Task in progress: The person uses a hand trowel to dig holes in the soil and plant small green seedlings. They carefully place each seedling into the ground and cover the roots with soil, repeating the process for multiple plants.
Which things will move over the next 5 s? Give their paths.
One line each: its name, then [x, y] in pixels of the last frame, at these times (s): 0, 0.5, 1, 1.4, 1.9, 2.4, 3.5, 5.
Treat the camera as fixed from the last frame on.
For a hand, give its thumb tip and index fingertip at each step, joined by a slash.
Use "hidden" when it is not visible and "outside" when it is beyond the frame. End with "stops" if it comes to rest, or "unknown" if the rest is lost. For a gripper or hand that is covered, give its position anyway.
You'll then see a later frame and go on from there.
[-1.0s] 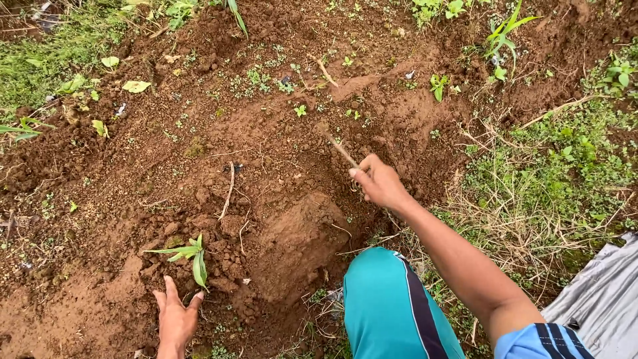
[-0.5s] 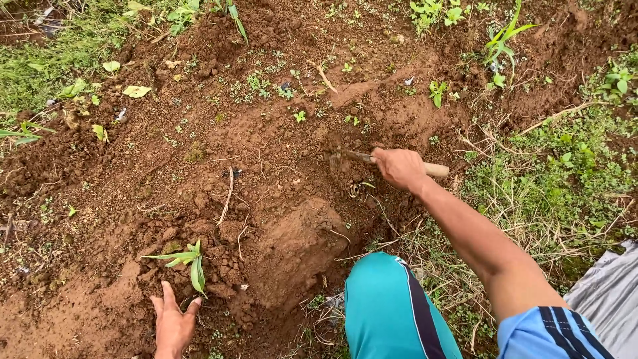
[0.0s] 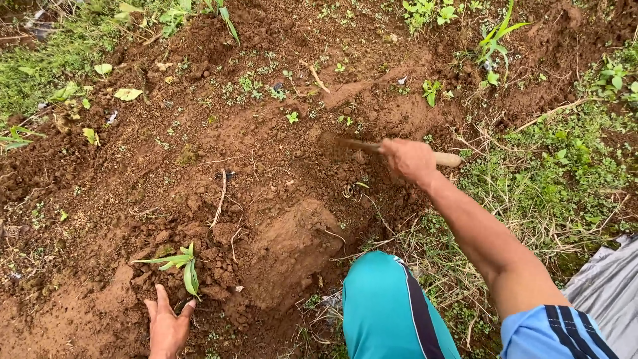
hand trowel with wooden handle: [391, 151] [417, 165] [412, 171] [379, 180] [435, 186] [392, 150] [392, 151] [429, 201]
right hand: [382, 148]/[386, 154] [415, 159]/[415, 172] [411, 164]/[410, 172] [365, 178]/[370, 185] [422, 189]/[421, 190] [392, 145]/[392, 158] [376, 143]/[383, 153] [422, 195]/[418, 202]

